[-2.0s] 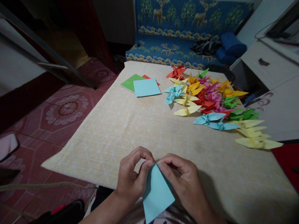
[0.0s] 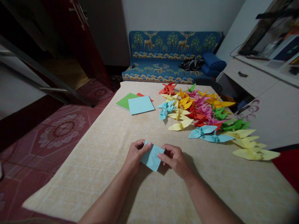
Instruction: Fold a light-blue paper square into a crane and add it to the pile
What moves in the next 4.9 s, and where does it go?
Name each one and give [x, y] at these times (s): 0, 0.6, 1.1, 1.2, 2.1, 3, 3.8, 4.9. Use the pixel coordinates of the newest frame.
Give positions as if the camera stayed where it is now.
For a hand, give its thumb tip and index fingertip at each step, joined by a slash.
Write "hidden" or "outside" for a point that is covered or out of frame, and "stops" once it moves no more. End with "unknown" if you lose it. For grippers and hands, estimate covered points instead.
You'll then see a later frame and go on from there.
folded light-blue origami paper: [152, 156] [153, 154] [160, 138] [160, 139] [163, 153] [162, 156] [161, 156] [159, 156]
left hand: [153, 143]/[150, 149] [142, 136]/[142, 145] [162, 149]/[159, 159] [161, 149]/[160, 159] [153, 159]/[157, 159] [156, 166]/[158, 163] [156, 162]/[163, 154] [150, 175]/[158, 167]
right hand: [158, 154]/[161, 159] [165, 147]/[166, 158] [171, 141]/[167, 149] [171, 141]/[167, 149] [175, 145]/[173, 142] [176, 157]/[173, 150] [153, 187]/[160, 154] [169, 168]/[164, 165]

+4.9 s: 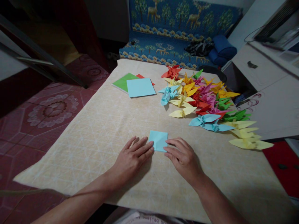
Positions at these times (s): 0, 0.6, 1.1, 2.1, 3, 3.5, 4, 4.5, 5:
left hand: [148, 158]/[156, 150] [149, 157]/[156, 148] [148, 156]/[156, 150] [155, 148]/[156, 146] [149, 148]/[152, 149] [150, 146]/[151, 148] [150, 146]/[151, 147] [150, 146]/[156, 142] [152, 147]/[160, 142]
right hand: [167, 152]/[162, 149] [143, 182]/[154, 146] [169, 151]/[165, 147] [169, 144]/[167, 146] [163, 139]/[165, 142] [162, 139]/[164, 142] [161, 138]/[163, 141] [162, 138]/[163, 139] [168, 134]/[167, 135]

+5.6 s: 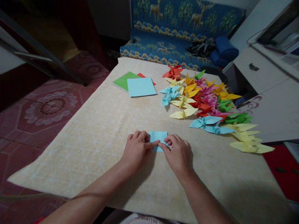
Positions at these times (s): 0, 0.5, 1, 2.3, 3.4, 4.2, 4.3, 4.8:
folded light-blue origami paper: [158, 141] [159, 141] hidden [148, 161] [147, 165] [155, 150] stops
left hand: [153, 146]/[161, 143] [151, 147]/[155, 140] [151, 148]/[152, 133] [152, 149]/[152, 149] [144, 166]/[151, 163] [145, 163]/[155, 152] [145, 163]/[154, 152] [143, 162]/[149, 160]
right hand: [161, 143]/[166, 143] [166, 132]/[166, 129] unknown

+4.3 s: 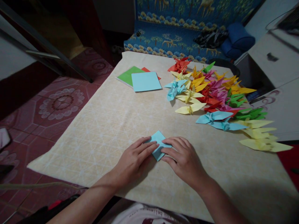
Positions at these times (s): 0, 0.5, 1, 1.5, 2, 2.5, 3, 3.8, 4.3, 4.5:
left hand: [149, 157]/[159, 146] [147, 156]/[154, 155] [146, 156]/[152, 156] [145, 157]/[152, 156] [146, 158]/[152, 157] [146, 160]/[153, 159] [149, 158]/[155, 154] stops
right hand: [163, 154]/[161, 152] [162, 148]/[161, 150] [160, 145]/[160, 147] [159, 145]/[160, 147] [158, 144]/[159, 147] [158, 144]/[158, 146] [158, 146]/[159, 147] [171, 145]/[174, 147] [150, 169]/[154, 146] [159, 171]/[165, 146]

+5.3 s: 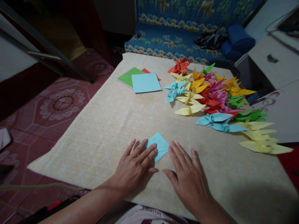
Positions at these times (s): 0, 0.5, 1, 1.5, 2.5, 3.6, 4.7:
folded light-blue origami paper: [158, 146] [156, 147] [162, 124] [162, 128] [166, 126] [167, 132] [167, 132]
left hand: [155, 167]/[159, 151] [153, 166]/[159, 152] [157, 129]/[152, 118] [162, 122]/[158, 130] [165, 124]/[162, 128] [165, 128]/[161, 133] [165, 129]/[159, 134]
right hand: [165, 164]/[167, 148] [162, 148]/[164, 145] [163, 127]/[164, 127] [159, 131]/[160, 133] [171, 126]/[173, 136] [177, 127]/[174, 132] [174, 129]/[174, 125]

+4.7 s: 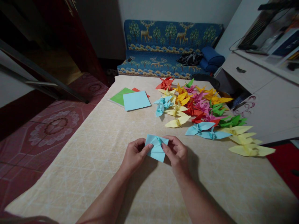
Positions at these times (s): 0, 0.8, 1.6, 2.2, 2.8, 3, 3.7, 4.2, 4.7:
folded light-blue origami paper: [157, 147] [153, 147] [154, 151] [151, 147] [153, 148] [153, 148] [153, 147] [151, 146] [154, 148]
left hand: [155, 144]/[150, 150] [157, 148]/[153, 148] [157, 147]/[155, 150] [148, 139]/[150, 145] [150, 141]/[150, 148] [150, 141]/[150, 147] [148, 141]/[149, 135] [150, 141]/[148, 137] [153, 143]/[152, 150]
right hand: [162, 144]/[163, 140] [158, 144]/[158, 144] [156, 144]/[158, 142] [157, 145]/[155, 145] [156, 147]/[154, 144] [157, 148]/[154, 145] [158, 145]/[156, 142] [154, 149]/[156, 148] [153, 150]/[156, 150]

